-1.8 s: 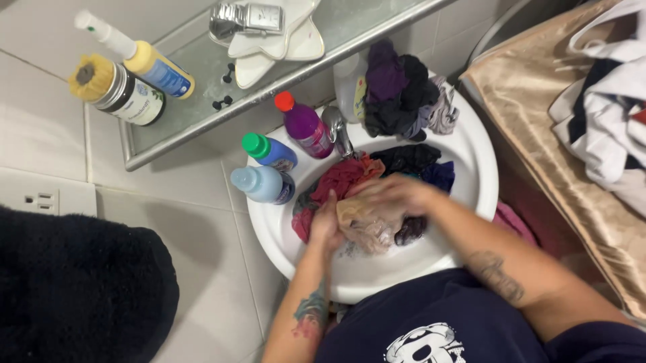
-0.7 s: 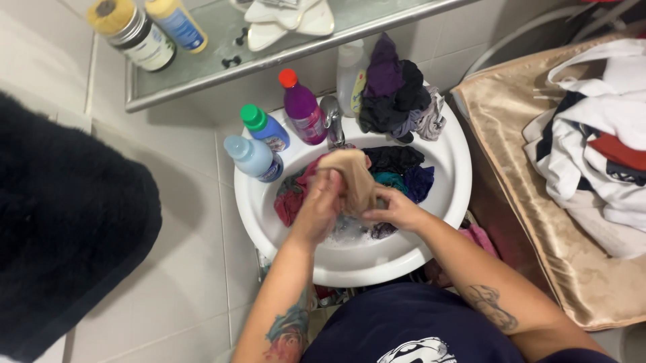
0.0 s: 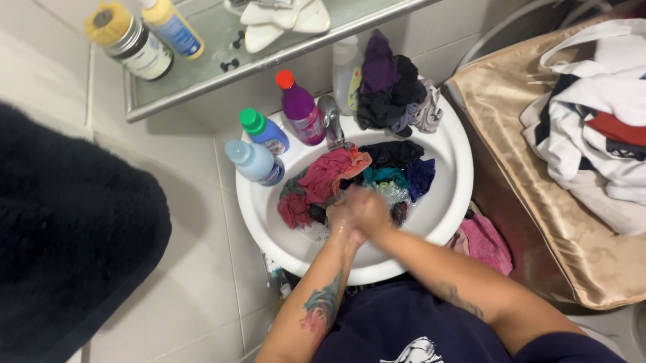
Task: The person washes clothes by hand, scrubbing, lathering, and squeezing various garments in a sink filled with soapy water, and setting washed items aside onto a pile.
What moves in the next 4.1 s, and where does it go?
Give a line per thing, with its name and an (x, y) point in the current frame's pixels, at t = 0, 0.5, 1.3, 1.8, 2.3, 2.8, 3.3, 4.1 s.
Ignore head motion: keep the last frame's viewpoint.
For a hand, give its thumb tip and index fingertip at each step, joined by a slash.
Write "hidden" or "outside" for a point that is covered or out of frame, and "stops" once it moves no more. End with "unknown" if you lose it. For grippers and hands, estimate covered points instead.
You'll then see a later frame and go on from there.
beige underwear: (343, 207) (360, 215) (363, 206) (349, 201) (344, 205) (363, 213) (355, 198) (363, 220)
left hand: (358, 198)/(367, 203) (360, 238)/(343, 219) (342, 194)/(341, 203) (328, 175)/(334, 179) (340, 186)/(355, 183) (342, 193)/(353, 198) (315, 168)/(319, 169) (365, 195)/(375, 202)
right hand: (350, 195)/(351, 201) (362, 224)/(359, 196) (383, 181)/(386, 184) (359, 186)/(362, 191) (338, 200)/(331, 196) (364, 173)/(368, 187) (379, 191)/(384, 195) (361, 197)/(359, 195)

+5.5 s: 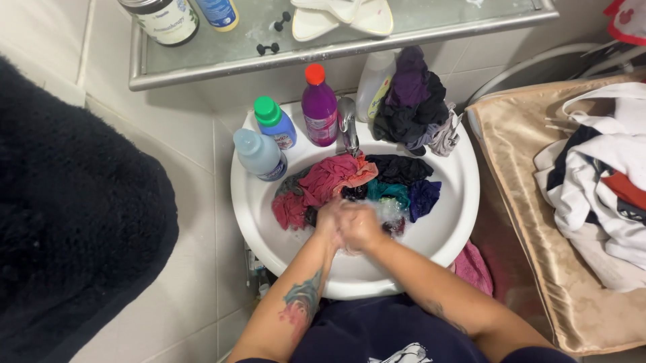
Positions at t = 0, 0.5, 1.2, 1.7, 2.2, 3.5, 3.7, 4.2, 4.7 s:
beige underwear: (343, 220) (347, 219) (344, 215) (364, 233) (354, 216) (349, 206) (348, 210) (341, 214) (430, 67)
left hand: (336, 194)/(347, 196) (298, 192)/(303, 198) (336, 197)/(347, 194) (351, 206)/(357, 220) (349, 232)/(346, 213) (346, 179)/(348, 188) (342, 176)/(342, 178) (327, 181)/(330, 189) (313, 234)/(305, 239)
right hand: (335, 214)/(339, 222) (381, 190)/(397, 203) (333, 233)/(333, 228) (355, 198)/(363, 203) (367, 222)/(363, 213) (337, 223)/(335, 207) (339, 223)/(339, 218) (336, 228)/(345, 216) (432, 66)/(455, 45)

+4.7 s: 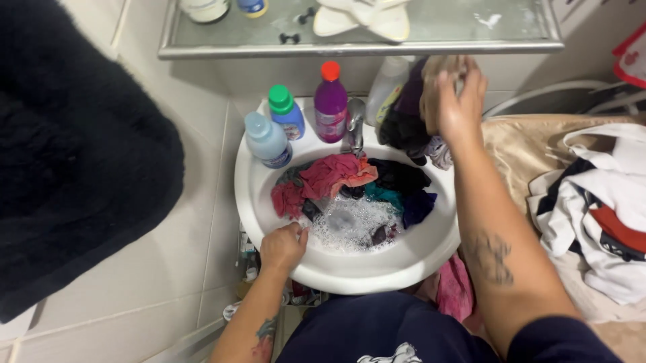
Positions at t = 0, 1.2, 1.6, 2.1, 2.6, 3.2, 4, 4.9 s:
beige underwear: (440, 86) (407, 91) stops
dark maroon underwear: (384, 234) (364, 223) (350, 206) (371, 201) (367, 201) (350, 202) stops
left hand: (307, 230)/(298, 234) (307, 233)/(299, 236) (346, 233)/(331, 203) (338, 196)/(329, 181) (325, 186)/(333, 180) (344, 244)/(345, 221) (367, 157)/(375, 169) (347, 201)/(359, 210)
right hand: (442, 87)/(464, 73) (359, 230)/(358, 225) (347, 185)/(352, 182) (402, 171)/(410, 159) (438, 189)/(428, 185) (365, 241)/(364, 225) (369, 204)/(364, 192) (347, 202)/(350, 220)

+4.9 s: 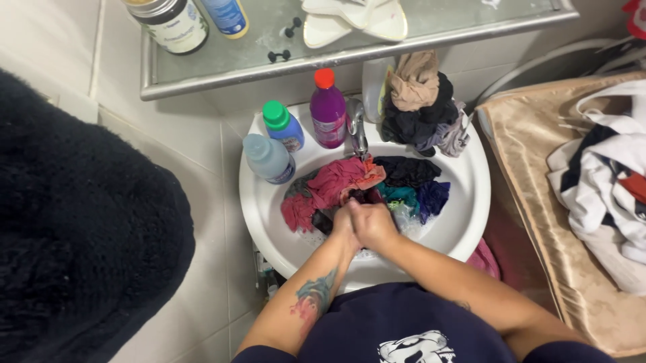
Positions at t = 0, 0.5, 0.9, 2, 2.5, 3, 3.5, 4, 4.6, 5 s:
dark maroon underwear: (363, 201) (372, 222) (364, 215) (360, 214) (363, 222) (358, 225) (358, 214) (370, 223) (367, 212) (369, 247)
left hand: (356, 196)/(369, 203) (372, 199)/(384, 203) (351, 202)/(340, 204) (348, 187)/(365, 195) (361, 193)/(374, 203) (356, 215)/(346, 205) (332, 186)/(329, 189) (360, 192)/(370, 201) (341, 197)/(336, 203) (353, 225)/(353, 216)
right hand: (357, 200)/(362, 217) (382, 166)/(389, 174) (386, 204)/(391, 197) (354, 201)/(354, 208) (367, 180)/(369, 190) (367, 228)/(365, 214) (388, 206)/(383, 202) (363, 185)/(366, 195) (402, 184)/(404, 192) (371, 235)/(372, 232)

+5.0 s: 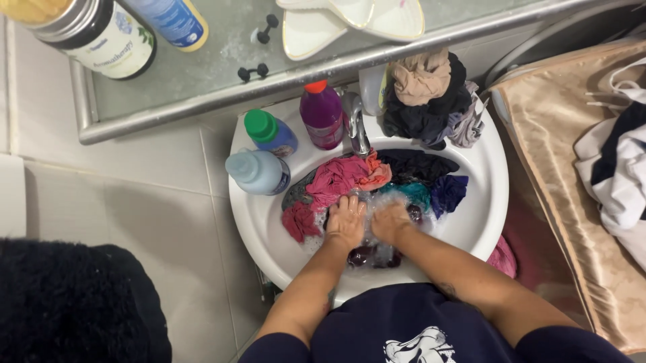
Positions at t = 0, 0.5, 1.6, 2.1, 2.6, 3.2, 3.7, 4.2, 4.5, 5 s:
dark maroon underwear: (376, 240) (380, 201) (361, 193) (339, 188) (335, 201) (355, 220) (357, 209) (383, 181) (375, 193) (357, 189)
left hand: (358, 218)/(358, 208) (389, 203)/(385, 189) (388, 214)/(385, 199) (295, 179)/(294, 166) (344, 190)/(356, 195) (348, 206)/(343, 196) (352, 212)/(345, 195) (377, 203)/(369, 180) (392, 207)/(374, 182) (340, 178)/(349, 176)
right hand: (378, 227)/(378, 222) (389, 189)/(393, 185) (396, 191)/(390, 157) (407, 195)/(393, 162) (352, 186)/(354, 191) (362, 212)/(364, 207) (366, 214)/(365, 201) (403, 142)/(407, 166) (410, 164)/(383, 178) (355, 193)/(367, 197)

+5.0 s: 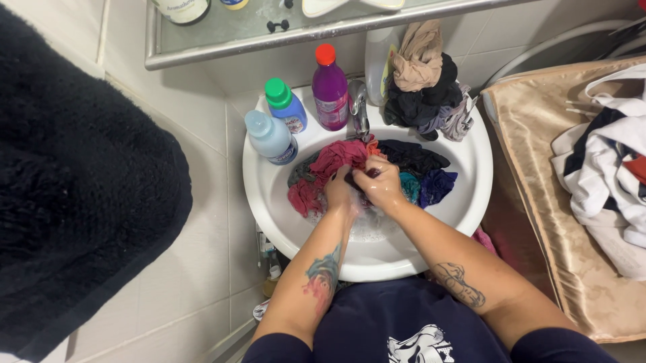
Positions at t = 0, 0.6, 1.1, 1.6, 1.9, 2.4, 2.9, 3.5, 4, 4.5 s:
dark maroon underwear: (359, 179) (365, 173) (364, 187) (361, 202) (417, 147) (446, 113) (444, 125) (452, 129) stops
bunch of wet multicolored garments: (369, 166) (369, 166) (369, 166) (369, 166) (369, 166) (369, 166) (369, 166) (370, 169) (365, 194) (369, 182)
left hand: (344, 165)/(353, 165) (359, 155)/(354, 159) (344, 161)/(357, 171) (344, 172)/(351, 174) (341, 194)/(329, 182) (321, 220)/(312, 225) (320, 219)/(312, 226) (321, 218)/(315, 223) (323, 219)/(316, 221) (325, 224)/(317, 222)
right hand: (356, 171)/(366, 176) (385, 146)/(366, 153) (365, 174)/(372, 177) (363, 220)/(363, 189) (415, 165)/(433, 139) (439, 130)/(465, 94) (429, 146)/(444, 115) (374, 184)/(366, 163) (393, 203)/(366, 189) (420, 175)/(400, 154)

